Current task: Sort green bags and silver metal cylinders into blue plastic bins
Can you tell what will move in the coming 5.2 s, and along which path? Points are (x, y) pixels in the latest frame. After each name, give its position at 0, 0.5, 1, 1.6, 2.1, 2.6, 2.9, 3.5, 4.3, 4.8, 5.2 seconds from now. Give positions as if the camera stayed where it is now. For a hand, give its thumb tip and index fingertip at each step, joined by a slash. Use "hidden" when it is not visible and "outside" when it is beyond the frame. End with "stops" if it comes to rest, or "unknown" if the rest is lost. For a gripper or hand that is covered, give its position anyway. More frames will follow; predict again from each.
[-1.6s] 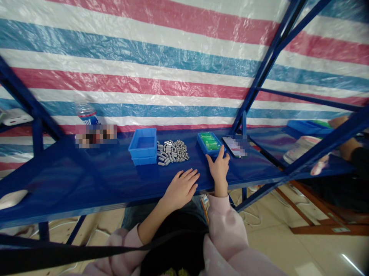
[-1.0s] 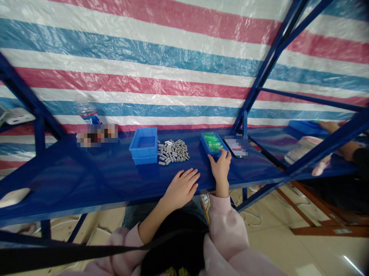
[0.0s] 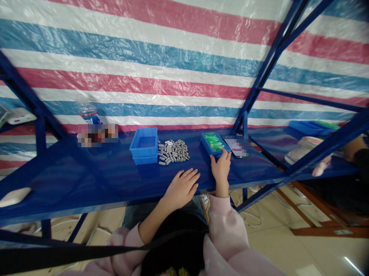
blue plastic bin: (144, 142) (144, 142) (144, 142) (144, 142) (144, 142) (146, 142) (173, 158) (186, 173) (180, 175) stops
right hand: (213, 155)/(221, 149) (214, 155)/(222, 149) (215, 156)/(223, 149) (214, 157)/(224, 149) (213, 157)/(224, 148) (213, 157)/(225, 149) (214, 157)/(226, 149) (207, 156)/(206, 153) (196, 160)/(192, 154) (191, 161)/(186, 152) (194, 161)/(188, 157)

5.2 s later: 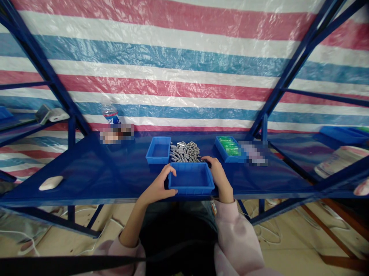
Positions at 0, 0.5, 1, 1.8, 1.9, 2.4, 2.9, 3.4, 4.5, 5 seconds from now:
small silver metal cylinder: hidden (209, 162) (207, 157) (194, 169) (197, 174) stops
small silver metal cylinder: hidden hidden hidden hidden hidden hidden (201, 156) (200, 155) (191, 172) (191, 172)
left hand: (175, 190)/(176, 177) (178, 189)/(177, 177) (182, 187)/(175, 162) stops
right hand: (207, 164)/(200, 160) (207, 164)/(207, 160) (208, 157)/(208, 156) (194, 171)/(195, 168) (201, 158)/(199, 158) (200, 159)/(197, 156) (200, 157)/(201, 157) (199, 155)/(200, 157) (197, 149)/(195, 148) (201, 151)/(197, 151)

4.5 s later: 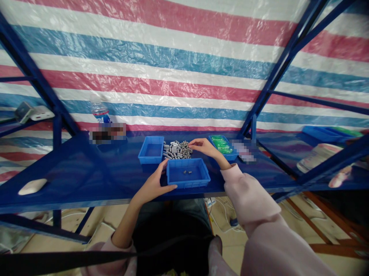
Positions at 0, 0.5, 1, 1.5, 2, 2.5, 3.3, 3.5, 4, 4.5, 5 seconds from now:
small silver metal cylinder: hidden hidden hidden (193, 151) (191, 162) (190, 157) (200, 171) stops
small silver metal cylinder: hidden hidden hidden hidden hidden hidden hidden (194, 156) (194, 150) (189, 168) (189, 168)
right hand: (190, 148)/(188, 147) (195, 150)/(191, 150) (193, 150)/(192, 150) (192, 152)/(193, 152) (195, 165)/(191, 164) (193, 159)/(189, 157) (196, 161)/(194, 160) (196, 160)/(194, 160) (194, 154)/(192, 154) (194, 162)/(192, 160) (191, 152)/(187, 149)

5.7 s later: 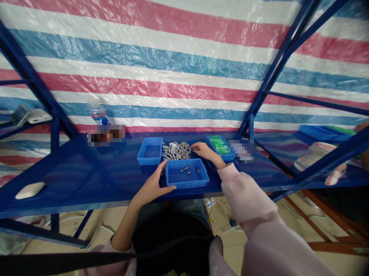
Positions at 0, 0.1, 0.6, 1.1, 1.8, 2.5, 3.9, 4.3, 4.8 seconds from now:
blue plastic bin: (187, 173) (187, 173) (187, 173) (187, 174) (189, 182) stops
small silver metal cylinder: (192, 148) (194, 149) (187, 149) (176, 174) stops
small silver metal cylinder: hidden hidden hidden hidden hidden (182, 159) (185, 176) stops
left hand: (174, 186)/(167, 160) (175, 186)/(167, 160) (174, 186)/(167, 160) (175, 188)/(168, 161) (174, 201)/(172, 167) (175, 198)/(172, 166) stops
right hand: (195, 151)/(190, 149) (195, 151)/(191, 151) (187, 151)/(186, 151) (187, 154)/(184, 153) (187, 162)/(183, 165) (181, 165)/(180, 160) (188, 165)/(183, 163) stops

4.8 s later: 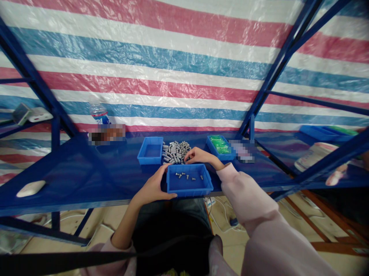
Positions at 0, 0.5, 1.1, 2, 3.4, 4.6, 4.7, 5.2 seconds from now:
small silver metal cylinder: hidden (186, 161) (187, 158) (190, 157) (191, 156) (186, 172) (186, 172) hidden
right hand: (186, 164)/(184, 163) (186, 164)/(185, 164) (189, 161)/(186, 158) (192, 161)/(189, 159) (192, 160)/(190, 158) (191, 160)/(192, 157) (192, 160)/(192, 158) (193, 155)/(195, 151)

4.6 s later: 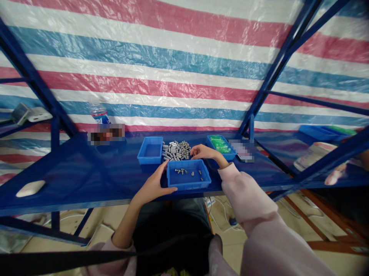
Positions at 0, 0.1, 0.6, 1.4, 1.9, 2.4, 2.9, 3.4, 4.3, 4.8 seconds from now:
small silver metal cylinder: hidden hidden (193, 153) (190, 153) (192, 172) stops
right hand: (191, 160)/(191, 157) (192, 160)/(192, 157) (192, 155)/(195, 151) (190, 155)/(191, 156) (193, 164)/(190, 162) (189, 160)/(187, 157) (188, 160)/(187, 159) (188, 155)/(187, 155) (184, 164)/(180, 159) (182, 166)/(182, 162)

